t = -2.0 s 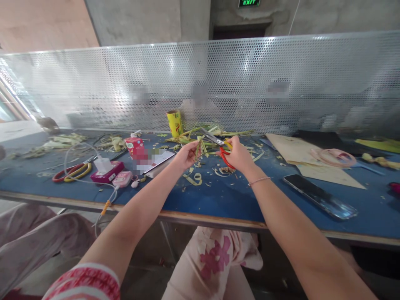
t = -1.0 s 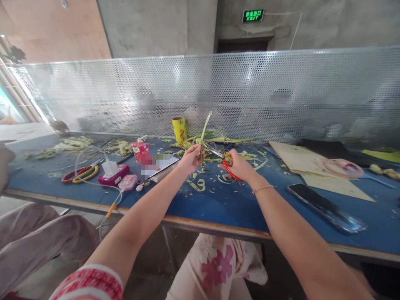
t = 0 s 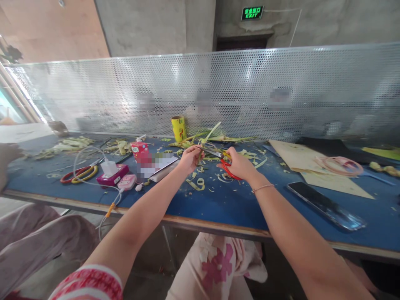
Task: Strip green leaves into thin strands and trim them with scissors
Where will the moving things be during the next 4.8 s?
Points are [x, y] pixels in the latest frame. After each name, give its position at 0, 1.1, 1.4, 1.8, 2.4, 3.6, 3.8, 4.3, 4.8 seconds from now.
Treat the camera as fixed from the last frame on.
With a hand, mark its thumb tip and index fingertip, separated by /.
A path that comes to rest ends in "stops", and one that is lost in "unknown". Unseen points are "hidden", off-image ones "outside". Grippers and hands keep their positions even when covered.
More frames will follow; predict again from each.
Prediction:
woven green leaf strands: [202, 147] [201, 155] stops

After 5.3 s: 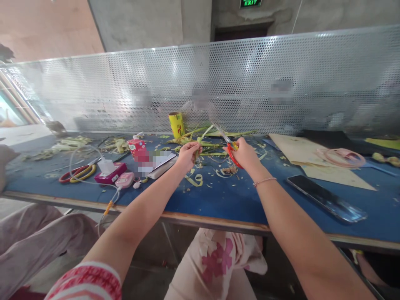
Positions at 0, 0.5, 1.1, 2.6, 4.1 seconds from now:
red and yellow handled scissors: [228, 144] [234, 166] [238, 170] stops
woven green leaf strands: [198, 147] [199, 145] [210, 147] [207, 155] [210, 151]
left hand: [201, 144]/[198, 144] [202, 144]/[200, 147] [208, 153]/[211, 154] [212, 156]/[206, 155] [217, 153]/[213, 162]
right hand: [225, 149]/[234, 147] [237, 159]/[242, 160] [212, 156]/[208, 147] [208, 160]/[204, 160] [218, 153]/[209, 143]

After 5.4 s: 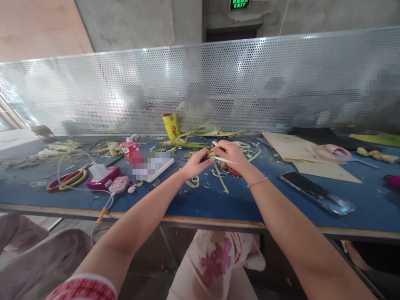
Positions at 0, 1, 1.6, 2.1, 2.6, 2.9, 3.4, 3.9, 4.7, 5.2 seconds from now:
woven green leaf strands: [212, 156] [206, 154] [207, 153] [205, 158] [204, 158] [200, 159] [198, 157] [204, 150] [208, 153] [205, 149]
left hand: [215, 160]/[208, 160] [207, 164]/[208, 157] [204, 163]/[209, 159] [213, 154]/[206, 163] [212, 155]/[206, 160] [204, 143]/[203, 157] [199, 139]/[203, 152] [205, 144]/[205, 152] [217, 158]/[209, 159] [212, 150]/[205, 155]
right hand: [212, 148]/[217, 155] [215, 154]/[206, 153] [213, 147]/[209, 151] [212, 147]/[215, 153] [202, 158]/[194, 157] [207, 162]/[200, 162] [197, 168]/[194, 166] [207, 145]/[210, 150] [216, 138]/[210, 148] [216, 141]/[217, 145]

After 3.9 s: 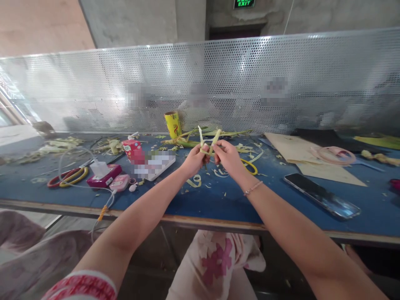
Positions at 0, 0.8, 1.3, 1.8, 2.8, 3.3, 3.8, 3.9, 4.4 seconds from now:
left hand: [209, 143]/[208, 151] [220, 157]/[212, 158] [215, 149]/[208, 154] [218, 152]/[209, 155] [220, 158]/[211, 158] [217, 152]/[208, 157] [219, 154]/[210, 157] [218, 154]/[209, 157] [221, 160]/[211, 160]
right hand: [211, 144]/[213, 149] [219, 138]/[213, 147] [219, 141]/[220, 145] [215, 145]/[221, 143] [218, 145]/[223, 144] [222, 139]/[224, 140] [215, 143]/[217, 145] [214, 142]/[217, 146] [214, 146]/[219, 145]

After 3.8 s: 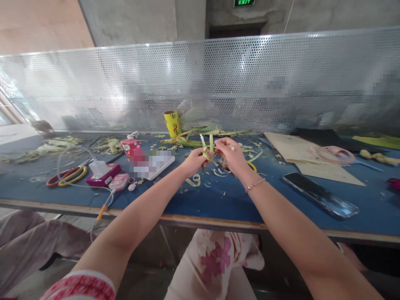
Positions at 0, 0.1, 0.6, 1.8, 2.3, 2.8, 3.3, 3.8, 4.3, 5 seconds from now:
left hand: [218, 154]/[209, 157] [217, 154]/[208, 156] [220, 159]/[210, 160] [218, 155]/[212, 158] [220, 159]/[211, 161] [218, 159]/[211, 163] [220, 165]/[215, 164] [219, 158]/[211, 160] [214, 152]/[208, 156] [211, 151]/[206, 153]
right hand: [214, 142]/[216, 144] [214, 141]/[216, 145] [213, 146]/[218, 145] [212, 145]/[211, 143] [210, 148]/[211, 148] [211, 149]/[213, 143] [211, 153]/[208, 149] [210, 150]/[205, 147] [213, 150]/[203, 147] [206, 154]/[211, 158]

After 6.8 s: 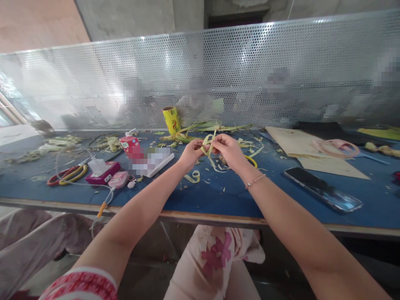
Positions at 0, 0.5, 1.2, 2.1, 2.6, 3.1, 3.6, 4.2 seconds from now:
woven green leaf strands: [208, 145] [209, 143] [211, 142] [209, 144] [209, 145] [206, 145] [212, 143] [217, 148]
left hand: [212, 145]/[207, 145] [212, 146]/[206, 147] [209, 143]/[206, 146] [208, 143]/[202, 147] [205, 145]/[201, 146] [202, 144]/[200, 146] [213, 147]/[208, 149] [214, 156]/[209, 160]
right hand: [209, 141]/[214, 144] [210, 141]/[216, 140] [210, 141]/[214, 143] [220, 131]/[215, 137] [220, 132]/[218, 139] unknown

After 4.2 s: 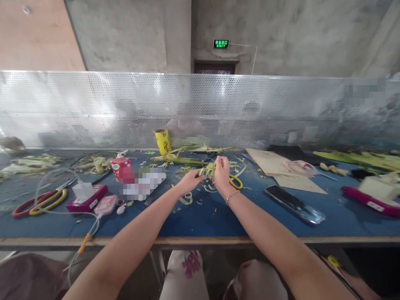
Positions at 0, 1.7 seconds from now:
left hand: [206, 178]/[202, 181] [196, 166]/[196, 170]

